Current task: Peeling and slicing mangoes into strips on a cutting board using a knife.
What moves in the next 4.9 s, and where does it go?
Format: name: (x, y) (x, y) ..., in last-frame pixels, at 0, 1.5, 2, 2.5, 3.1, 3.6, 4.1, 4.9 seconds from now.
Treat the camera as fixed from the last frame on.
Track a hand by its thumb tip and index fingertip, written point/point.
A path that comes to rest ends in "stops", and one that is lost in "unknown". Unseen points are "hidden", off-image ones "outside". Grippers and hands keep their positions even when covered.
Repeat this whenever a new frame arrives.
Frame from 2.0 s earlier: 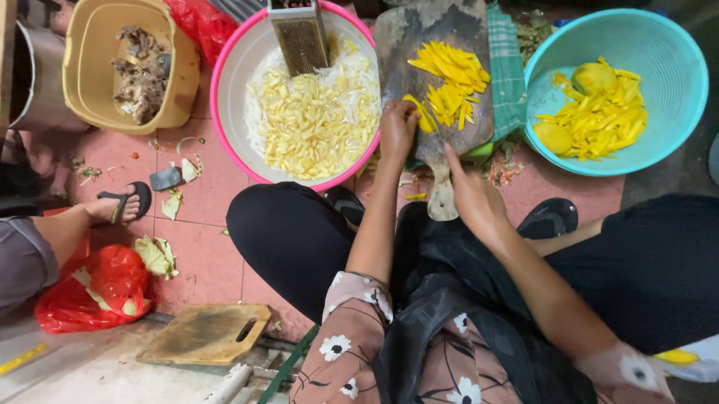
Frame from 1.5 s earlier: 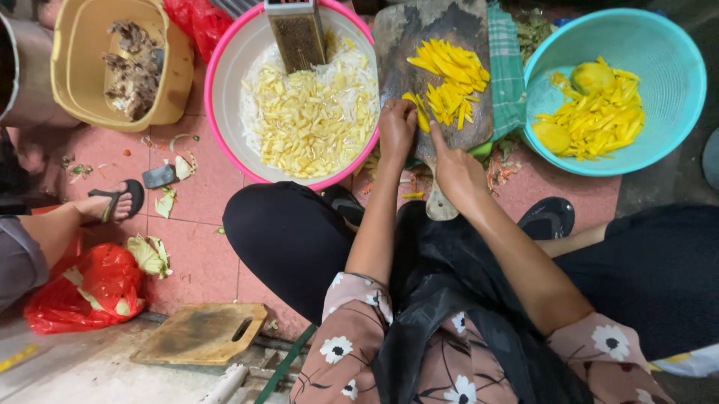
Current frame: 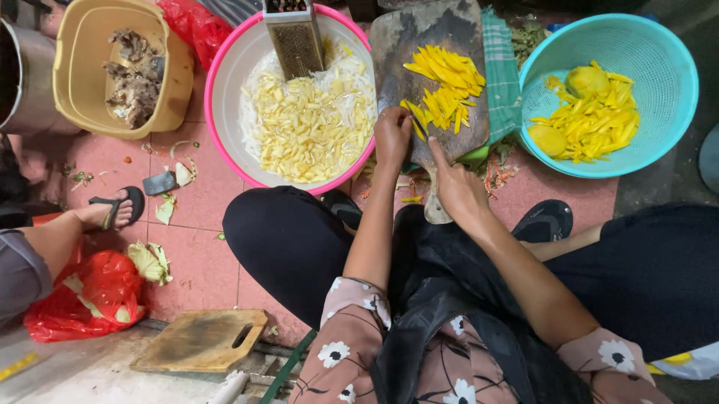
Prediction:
white-handled kitchen knife: (427, 135) (510, 93) (570, 96) (581, 116) (569, 132) (613, 199) outside outside
dark wooden paddle cutting board: (430, 88) (510, 42) (510, 24) (473, 72) (424, 77) (446, 52) (447, 75) (447, 75)
pile of mango strips: (448, 83) (529, 46) (567, 72) (596, 111) stops
peeled yellow mango: (546, 139) (546, 139) (546, 139) (546, 139) (546, 139) (546, 139) (517, 128) (551, 118)
left hand: (410, 120)/(409, 116) (487, 159)/(477, 153) (479, 143)/(467, 136) (460, 177)/(454, 170) (430, 180)/(415, 179) (452, 133)/(432, 132) (519, 126)/(523, 118) (540, 131)/(548, 103)
right hand: (443, 172)/(432, 140) (510, 121)/(516, 102) (558, 112)/(564, 112) (568, 135)/(569, 143) (560, 147)/(547, 154) (612, 210)/(596, 218) outside outside

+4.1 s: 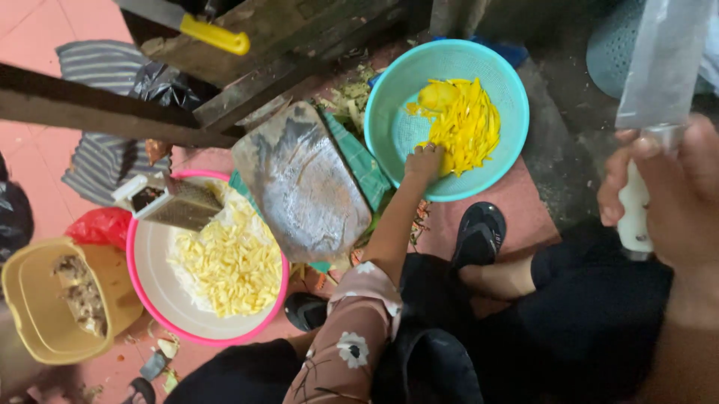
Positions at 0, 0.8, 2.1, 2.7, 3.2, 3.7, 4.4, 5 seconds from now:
white-handled kitchen knife: (657, 95) (605, 89) (344, 205) (324, 251) (332, 302) (338, 293) (337, 273) (345, 261)
peeled yellow mango: (439, 160) (452, 147) (306, 320) (302, 304) (304, 296) (288, 309) (283, 320) (299, 309)
left hand: (438, 160)/(438, 150) (446, 170)/(443, 139) (320, 243)/(340, 223) (304, 243)/(336, 233) (309, 237)/(334, 232) (298, 247)/(318, 233) (298, 253)/(312, 242) (308, 250)/(317, 238)
right hand: (638, 142)/(636, 132) (592, 140)/(589, 131) (343, 233)/(355, 224) (348, 266)/(343, 243) (352, 314)/(335, 277) (352, 307)/(341, 258) (379, 273)/(341, 241) (372, 263)/(348, 239)

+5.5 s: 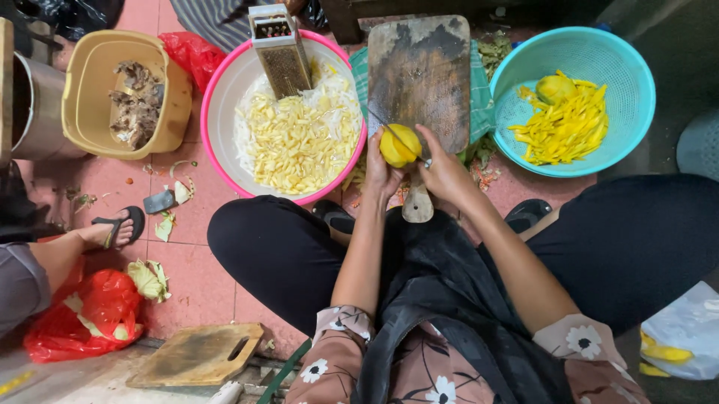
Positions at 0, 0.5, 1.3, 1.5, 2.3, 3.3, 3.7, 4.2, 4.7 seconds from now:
white-handled kitchen knife: (413, 153) (422, 160) (420, 147) (426, 143) (443, 138) (445, 145) (449, 118) (454, 128) (461, 142)
peeled yellow mango: (400, 146) (393, 142) (399, 144) (407, 133) (424, 109) (401, 102) (399, 125) (411, 132) (412, 136)
left hand: (377, 127)/(395, 128) (372, 125)/(391, 126) (379, 130)/(393, 130) (386, 116)/(408, 122) (443, 106)/(430, 94) (415, 94)/(385, 69) (412, 146)/(386, 110) (424, 138)/(396, 117) (419, 122)/(406, 118)
right hand: (421, 167)/(416, 126) (445, 172)/(439, 133) (437, 154)/(430, 125) (433, 152)/(439, 126) (440, 150)/(455, 152) (458, 165)/(464, 168) (456, 137)/(469, 139) (453, 153)/(464, 147) (461, 166)/(483, 150)

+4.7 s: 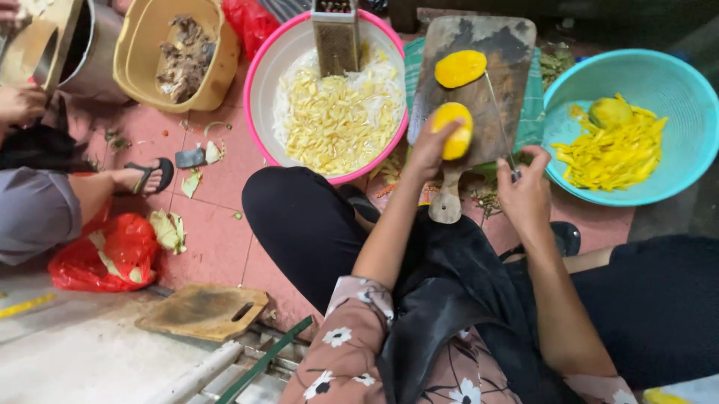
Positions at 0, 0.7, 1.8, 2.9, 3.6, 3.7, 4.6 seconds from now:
white-handled kitchen knife: (504, 140) (470, 160) (476, 156) (476, 151) (489, 153) (488, 156) (480, 152)
peeled yellow mango: (452, 130) (438, 112) (440, 132) (449, 113) (458, 119) (458, 119) (454, 125)
left hand: (462, 116)/(448, 111) (412, 102)/(421, 93) (418, 118)/(429, 110) (443, 99)/(433, 106) (470, 134)/(449, 110) (470, 134)/(451, 112) (468, 127)/(444, 115)
right hand: (501, 165)/(527, 151) (473, 180)/(507, 149) (495, 173)/(504, 146) (477, 178)/(490, 176) (505, 183)/(506, 183) (506, 187)/(505, 187) (490, 173)/(490, 171)

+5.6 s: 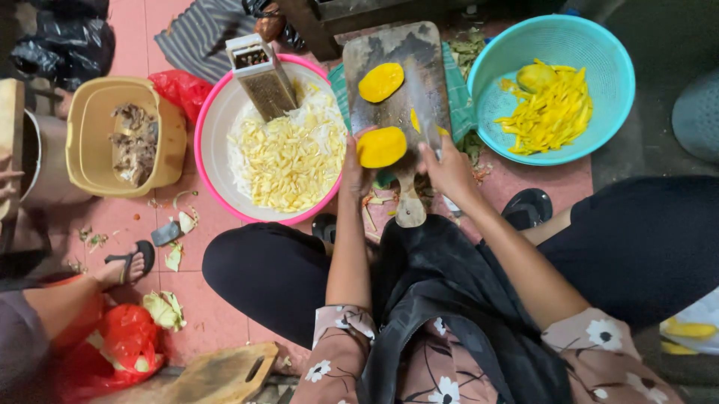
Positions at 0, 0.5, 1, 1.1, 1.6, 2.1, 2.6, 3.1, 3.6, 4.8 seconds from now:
white-handled kitchen knife: (434, 140) (423, 112) (450, 112) (450, 160) (409, 184) (410, 175) (411, 167) (371, 153) (397, 149) (420, 165)
peeled yellow mango: (381, 147) (395, 155) (385, 147) (382, 146) (381, 144) (382, 148) (378, 144) (385, 149) stops
left hand: (346, 133)/(371, 127) (370, 143)/(393, 131) (361, 137)/(387, 115) (361, 132)/(383, 108) (362, 133)/(386, 125) (361, 138)/(385, 133) (361, 146)/(369, 139) (369, 141)/(383, 134) (372, 131)/(388, 142) (385, 145)/(378, 139)
right hand: (421, 149)/(428, 150) (410, 123)/(412, 125) (457, 138)/(464, 105) (440, 170)/(449, 129) (412, 200)/(427, 147) (407, 190)/(425, 137) (409, 180)/(433, 133) (389, 171)/(403, 129) (408, 169)/(410, 141) (423, 184)/(428, 172)

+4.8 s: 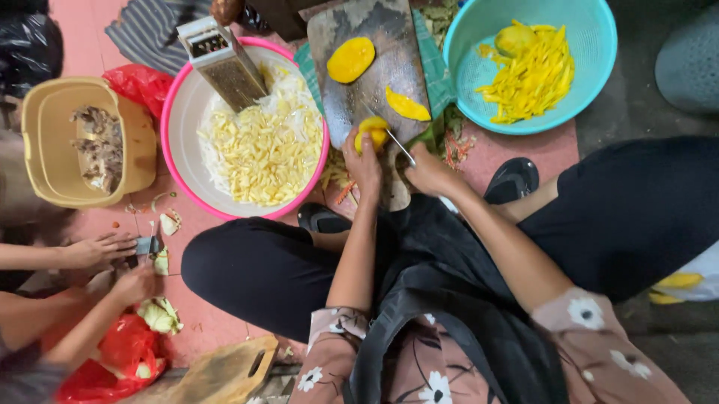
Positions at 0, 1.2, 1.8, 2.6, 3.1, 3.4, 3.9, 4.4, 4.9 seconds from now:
white-handled kitchen knife: (404, 151) (408, 134) (390, 122) (406, 170) (369, 181) (367, 178) (370, 173) (371, 170) (374, 162)
peeled yellow mango: (370, 136) (343, 147) (364, 153) (345, 140) (356, 144) (359, 143) (355, 144) (350, 145) (349, 150)
left hand: (367, 134)/(359, 128) (314, 149)/(335, 142) (328, 142)/(347, 116) (325, 132)/(337, 127) (328, 132)/(342, 122) (335, 129)/(343, 120) (334, 132)/(349, 132) (331, 135)/(345, 134) (329, 136)/(344, 135)
right hand: (410, 171)/(414, 157) (401, 151)/(419, 136) (382, 161)/(380, 133) (417, 186)/(415, 160) (377, 195)/(377, 147) (369, 189)/(372, 137) (376, 185)/(381, 138) (377, 181)/(383, 143) (379, 171)/(387, 140)

